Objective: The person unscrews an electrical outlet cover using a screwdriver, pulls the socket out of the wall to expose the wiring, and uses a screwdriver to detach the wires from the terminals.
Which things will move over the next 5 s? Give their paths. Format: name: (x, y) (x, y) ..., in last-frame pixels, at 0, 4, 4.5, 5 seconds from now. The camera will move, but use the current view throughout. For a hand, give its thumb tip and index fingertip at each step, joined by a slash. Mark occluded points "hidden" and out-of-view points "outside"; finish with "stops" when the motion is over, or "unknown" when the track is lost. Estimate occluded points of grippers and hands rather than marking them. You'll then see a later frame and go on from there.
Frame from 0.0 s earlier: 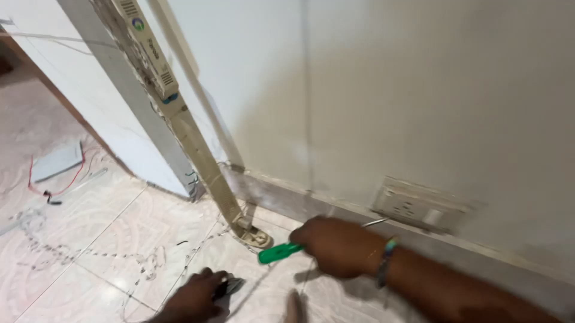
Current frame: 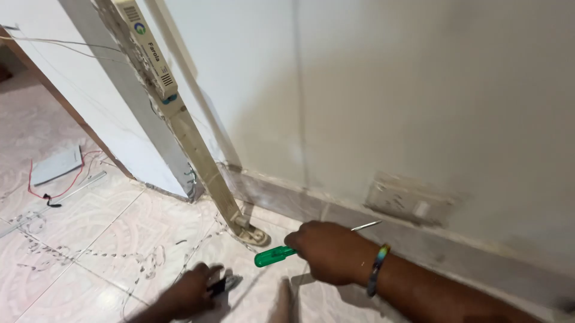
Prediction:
green-handled screwdriver: (305, 246) (389, 186) (385, 181) (380, 181)
pliers with red and white handles: (221, 286) hidden (393, 241) (411, 215)
left hand: (214, 305)/(220, 268) (380, 184)/(388, 180) (376, 182)/(383, 177) (372, 182)/(377, 180)

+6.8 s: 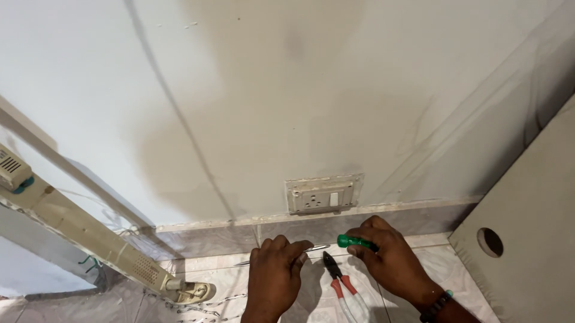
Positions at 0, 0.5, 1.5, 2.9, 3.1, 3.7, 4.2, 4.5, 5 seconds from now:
green-handled screwdriver: (334, 244) (339, 258) (375, 252) (367, 259) (362, 257) stops
left hand: (303, 257)/(309, 244) (314, 264)/(321, 255) (353, 243)/(348, 221) (358, 216)/(350, 202) (354, 217)/(350, 205) (351, 217)/(348, 209) (350, 217)/(352, 208) (350, 220)/(343, 202) (350, 218)/(342, 201)
right hand: (350, 248)/(345, 236) (356, 264)/(351, 251) (381, 276)/(375, 274) (376, 279)/(364, 269) (373, 280)/(360, 268) (372, 274)/(363, 263) (367, 273)/(359, 262) stops

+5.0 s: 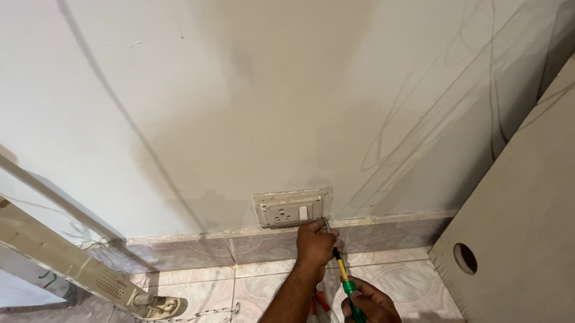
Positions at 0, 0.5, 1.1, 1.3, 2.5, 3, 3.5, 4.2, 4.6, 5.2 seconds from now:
green-handled screwdriver: (345, 276) (344, 276) (342, 275) (342, 275) (346, 279) (343, 286) (368, 275) (361, 264) (354, 267) (354, 262)
left hand: (333, 237)/(325, 220) (328, 233)/(332, 233) (337, 239)/(336, 246) (332, 240)/(337, 243) (333, 237)/(338, 236) (323, 220)/(326, 223) (322, 226)/(334, 223) (336, 211)/(334, 201) (341, 211)/(348, 219) (339, 210)/(349, 208)
right hand: (354, 296)/(342, 282) (350, 289)/(348, 267) (351, 302)/(350, 279) (352, 310)/(340, 296) (363, 320)/(352, 313) outside/(352, 315) (386, 318)/(381, 317) (375, 300)/(366, 293) (360, 278)/(351, 260) (354, 283)/(350, 254)

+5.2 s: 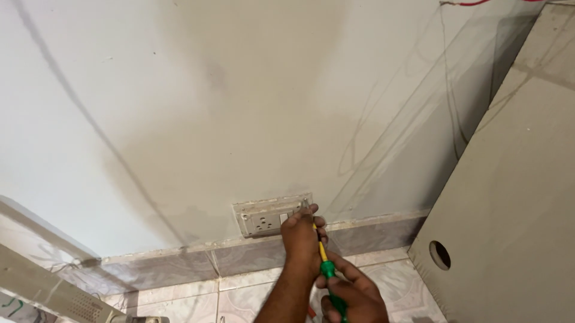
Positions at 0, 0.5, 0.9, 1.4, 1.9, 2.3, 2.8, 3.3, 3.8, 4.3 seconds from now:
green-handled screwdriver: (325, 261) (322, 258) (318, 260) (323, 254) (325, 254) (322, 256) (323, 253) (340, 256) (330, 260) (328, 262)
left hand: (309, 211)/(318, 208) (308, 221)/(316, 217) (311, 219)/(314, 222) (320, 213)/(308, 204) (318, 211)/(305, 198) (317, 212)/(310, 222) (309, 209)/(313, 210) (297, 200)/(295, 203) (299, 200)/(294, 200) (298, 201)/(294, 208)
right hand: (325, 281)/(322, 253) (338, 277)/(318, 263) (321, 291)/(323, 268) (340, 294)/(330, 281) (347, 293)/(329, 283) (338, 294)/(330, 274) unknown

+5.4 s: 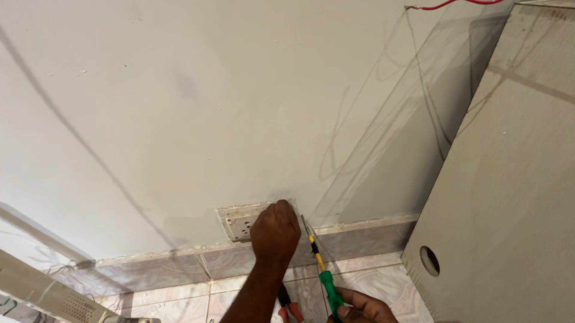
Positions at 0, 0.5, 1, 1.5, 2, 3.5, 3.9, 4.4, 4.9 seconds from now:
green-handled screwdriver: (323, 270) (276, 300) (255, 292) (254, 297) (256, 285) (251, 294) (252, 294) (250, 291) (254, 297)
left hand: (291, 208)/(285, 212) (251, 256)/(263, 244) (236, 242)/(233, 229) (238, 242)/(235, 229) (240, 238)/(240, 248) (236, 245)/(231, 225) (242, 244)/(237, 225) (242, 241)/(240, 222) (249, 244)/(244, 229)
right hand: (342, 306)/(332, 294) outside/(290, 310) (267, 309)/(259, 301) (265, 315)/(256, 299) (259, 298)/(257, 270) (260, 298)/(256, 284) (258, 297)/(253, 281) (255, 298)/(249, 279) (248, 310)/(259, 277)

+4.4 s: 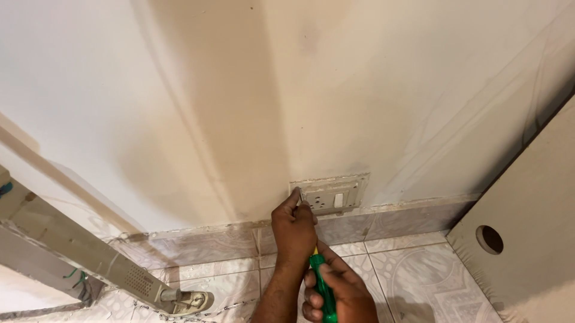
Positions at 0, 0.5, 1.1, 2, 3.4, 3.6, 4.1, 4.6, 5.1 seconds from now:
green-handled screwdriver: (315, 255) (317, 260) (320, 247) (321, 237) (315, 237) (322, 239) (316, 233) (323, 243) (323, 244)
left hand: (304, 206)/(299, 188) (313, 209)/(304, 195) (311, 201)/(312, 218) (307, 200)/(315, 199) (303, 197)/(313, 206) (315, 201)/(316, 216) (304, 196)/(314, 204) (311, 206)/(303, 188) (316, 203)/(301, 184)
right hand: (325, 261)/(313, 243) (314, 272)/(319, 242) (322, 268)/(321, 240) (334, 257)/(321, 237) (326, 258)/(315, 240) (315, 271)/(324, 233) (327, 254)/(313, 244) (336, 269)/(328, 252) (330, 270)/(323, 273)

